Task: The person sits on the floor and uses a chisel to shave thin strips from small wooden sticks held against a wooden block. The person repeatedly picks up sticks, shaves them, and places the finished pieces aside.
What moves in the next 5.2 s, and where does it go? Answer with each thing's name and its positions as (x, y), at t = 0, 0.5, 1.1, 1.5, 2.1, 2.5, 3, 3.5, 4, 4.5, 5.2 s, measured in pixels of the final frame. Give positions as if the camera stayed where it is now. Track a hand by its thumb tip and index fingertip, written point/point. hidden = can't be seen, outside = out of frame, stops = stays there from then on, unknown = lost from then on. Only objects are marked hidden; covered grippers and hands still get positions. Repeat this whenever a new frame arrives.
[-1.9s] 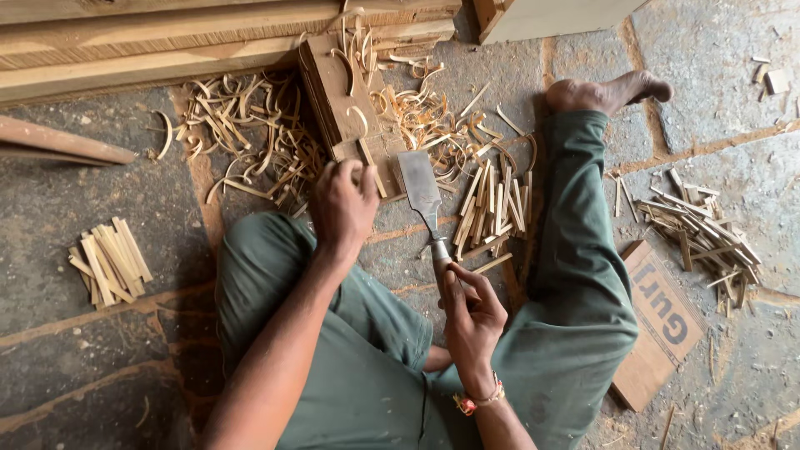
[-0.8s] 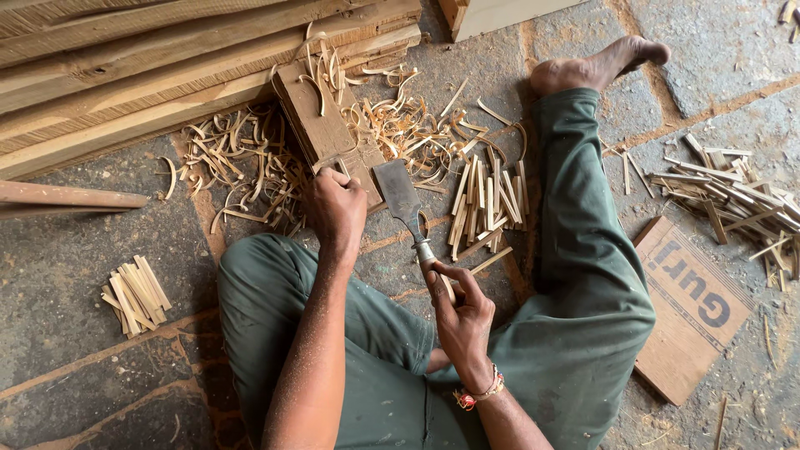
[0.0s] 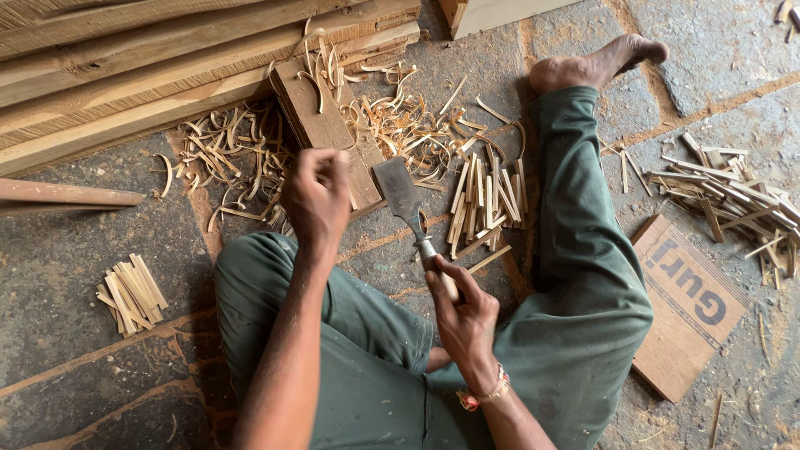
wide-bladed chisel: (418, 230) (394, 273) (379, 266) (359, 197) (389, 266) (381, 243) (367, 205) (393, 261) (370, 226) (391, 213) (385, 260)
small wooden stick: (349, 190) (322, 168) stops
left hand: (343, 152)/(340, 161) (436, 273)/(415, 266) (422, 263)/(417, 228) (401, 181)/(405, 143) (434, 275)/(415, 261) (428, 251)/(426, 209) (412, 194)/(413, 160) (437, 268)/(433, 237) (409, 224)/(414, 195) (413, 227)/(420, 189) (429, 254)/(426, 222)
right hand: (432, 278)/(436, 260) (420, 331)/(424, 307) (399, 319)/(400, 311) (377, 247)/(379, 246) (420, 325)/(420, 301) (398, 293)/(397, 290) (382, 251)/(386, 251) (421, 315)/(422, 294) (386, 269)/(390, 271) (410, 264)/(411, 250) (413, 316)/(411, 307)

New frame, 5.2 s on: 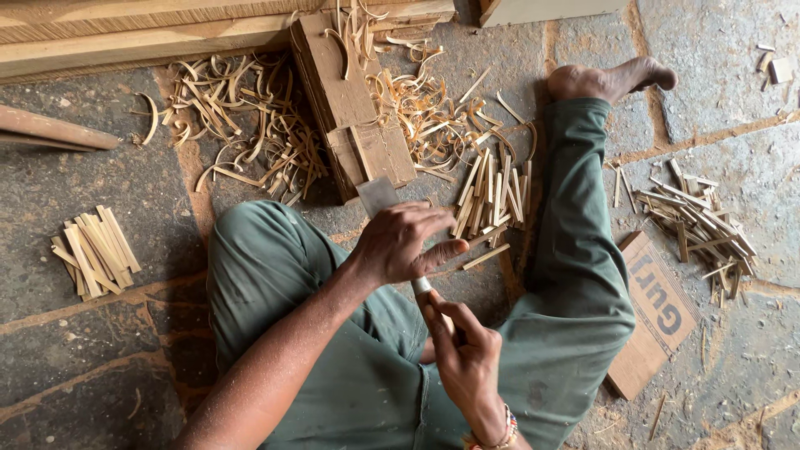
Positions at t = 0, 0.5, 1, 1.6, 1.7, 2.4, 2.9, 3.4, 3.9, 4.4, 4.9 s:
wide-bladed chisel: (408, 256) (388, 198) (419, 260) (417, 255) (415, 247) (436, 203) (433, 214) (441, 207) (433, 214) stops
small wooden stick: (362, 154) (362, 154) (362, 154) (362, 154) (362, 154) (378, 154) (371, 158) (390, 219) (424, 243) (464, 270) (453, 258)
left hand: (459, 257)/(448, 221) (432, 183)/(429, 158) (468, 261)/(444, 254) (466, 250)/(441, 246) (460, 245)/(444, 238) (372, 148)/(362, 149) (366, 172)/(358, 172) (393, 233)/(386, 188) (378, 234)/(392, 234) (463, 282)/(474, 249) (461, 272)/(452, 255)
right hand: (432, 316)/(429, 306) (414, 250)/(414, 237) (450, 318)/(447, 299) (446, 310)/(443, 294) (442, 304)/(440, 291) (451, 254)/(448, 242) (446, 261)/(446, 249) (455, 252)/(453, 249) stops

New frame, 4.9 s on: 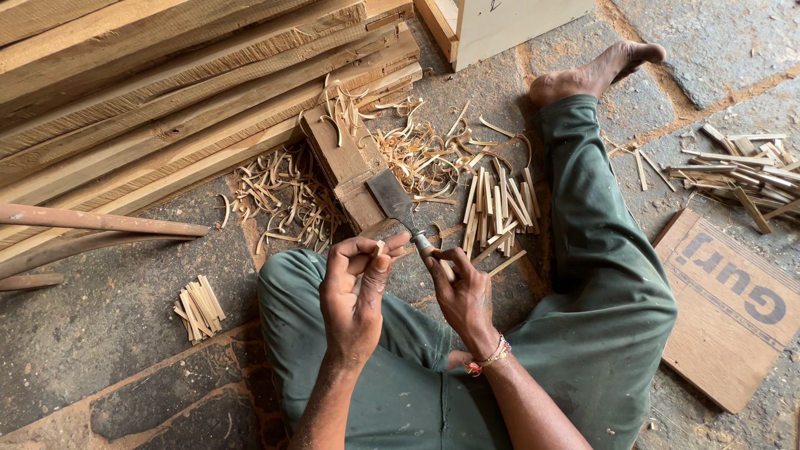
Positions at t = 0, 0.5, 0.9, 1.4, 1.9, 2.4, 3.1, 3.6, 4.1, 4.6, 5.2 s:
wide-bladed chisel: (412, 229) (412, 228) (410, 227) (406, 225) (400, 236) (394, 265) (389, 250) (373, 227) (385, 231) (403, 228) (405, 230)
small wooden stick: (379, 247) (362, 219) (361, 204) (361, 203) (358, 202) (358, 202) (358, 202) (360, 198) (362, 194) (364, 191) (353, 181)
left hand: (383, 256)/(380, 246) (358, 199)/(355, 199) (356, 184)/(354, 192) (356, 183)/(352, 189) (406, 234)/(408, 222) (426, 259)/(421, 256) (420, 237)/(428, 203) (402, 204)/(412, 170) (341, 214)/(340, 214) (365, 204)/(364, 210) (356, 199)/(356, 198)
right hand: (431, 261)/(434, 257) (431, 261)/(434, 259) (427, 260)/(433, 253) (419, 263)/(427, 243) (427, 287)/(428, 266) (414, 315)/(417, 291) (403, 293)/(403, 277) (381, 269)/(382, 256) (402, 265)/(406, 251) (415, 263)/(422, 250) (415, 266)/(422, 253)

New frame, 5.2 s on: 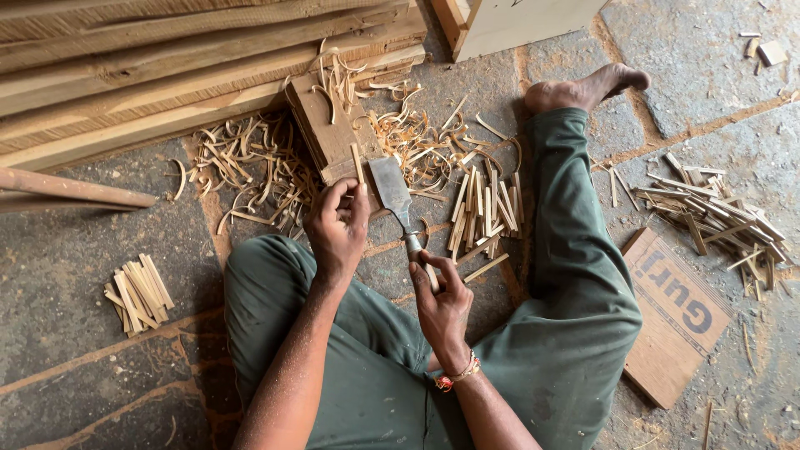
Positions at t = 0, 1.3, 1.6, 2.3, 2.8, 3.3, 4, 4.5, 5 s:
wide-bladed chisel: (406, 228) (408, 226) (407, 238) (394, 275) (376, 219) (402, 239) (393, 244) (387, 224) (381, 228)
small wooden stick: (359, 169) (356, 187) (346, 180) stops
left hand: (361, 189)/(359, 188) (353, 181)/(350, 194) (399, 211)/(395, 203) (439, 276)/(432, 220) (418, 217)/(412, 165) (429, 242)/(426, 217) (426, 228)/(432, 191) (427, 196)/(425, 155) (377, 202)/(372, 189)
right hand: (415, 266)/(422, 253) (416, 265)/(422, 255) (427, 292)/(432, 273) (413, 322)/(415, 315) (389, 261)/(392, 262) (423, 292)/(424, 271) (413, 292)/(414, 290) (403, 265)/(406, 269) (395, 269)/(394, 263)

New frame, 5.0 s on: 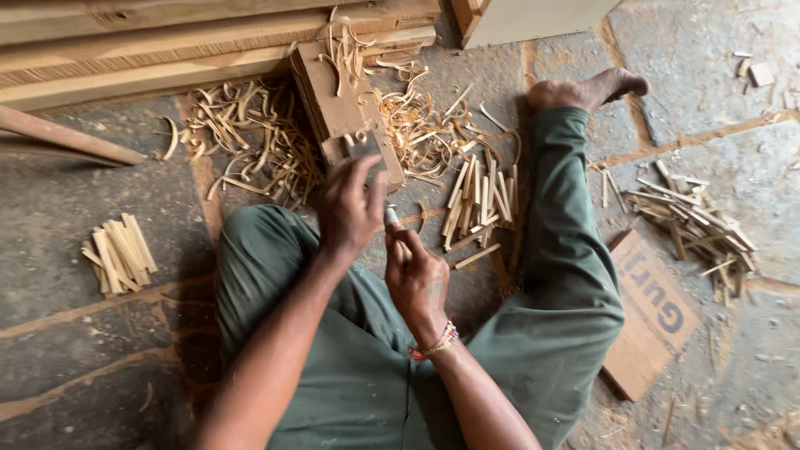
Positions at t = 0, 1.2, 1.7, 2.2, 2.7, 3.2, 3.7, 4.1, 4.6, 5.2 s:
wide-bladed chisel: (384, 199) (409, 202) (423, 206) (522, 181) (575, 185) (567, 187) (493, 190) (443, 194) (427, 197) (426, 198)
small wooden stick: (350, 150) (366, 165) (113, 246) hidden hidden hidden hidden hidden hidden hidden
small wooden stick: hidden hidden hidden hidden (483, 174) (483, 197) (420, 177) (374, 162) (371, 154) (368, 154)
left hand: (381, 174)/(376, 160) (373, 163)/(367, 160) (132, 257)/(116, 262) (448, 215)/(446, 212) (467, 172)/(464, 179) (463, 190)/(456, 164) (372, 158)/(373, 141) (357, 169)/(372, 158) (372, 181)/(367, 161) (369, 192)/(370, 154)
right hand: (395, 240)/(394, 235) (418, 241)/(421, 233) (425, 244)/(431, 236) (522, 225)/(523, 218) (570, 224)/(567, 219) (562, 223)/(561, 219) (494, 227)/(498, 222) (452, 233)/(459, 226) (432, 236)/(440, 222) (430, 236)/(439, 219)

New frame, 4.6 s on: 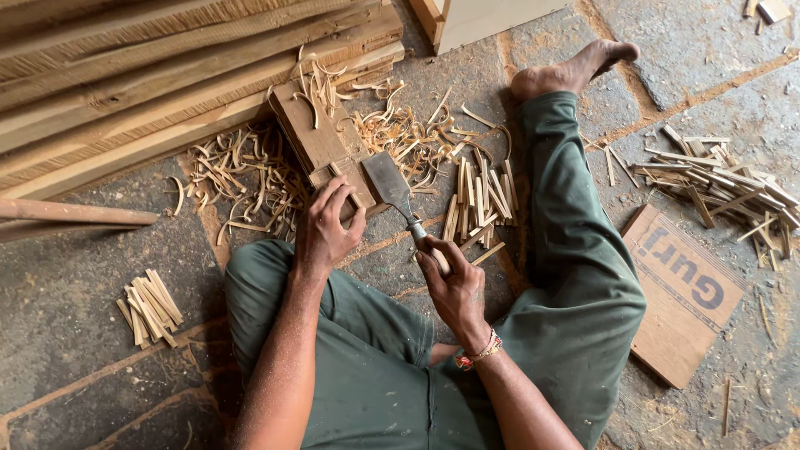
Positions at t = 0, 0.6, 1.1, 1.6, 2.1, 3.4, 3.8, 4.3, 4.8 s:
wide-bladed chisel: (410, 217) (408, 219) (405, 240) (396, 271) (392, 268) (387, 265) (366, 221) (361, 216) (394, 234)
small wooden stick: (346, 186) (343, 188) (313, 173) (313, 173) (313, 173) (313, 173) (313, 173) (309, 161) (315, 173)
left hand: (358, 209)/(351, 190) (357, 220)/(351, 184) (418, 251)/(412, 221) (432, 269)/(406, 261) (427, 265)/(400, 260) (421, 257)/(415, 237) (399, 204)/(404, 171) (335, 163)/(320, 156) (381, 214)/(381, 203)
right hand: (420, 255)/(428, 239) (417, 256)/(426, 237) (435, 290)/(438, 271) (426, 319)/(429, 294) (423, 317)/(425, 293) (413, 314)/(415, 303) (385, 261)/(392, 265) (379, 253)/(382, 247) (423, 279)/(423, 263)

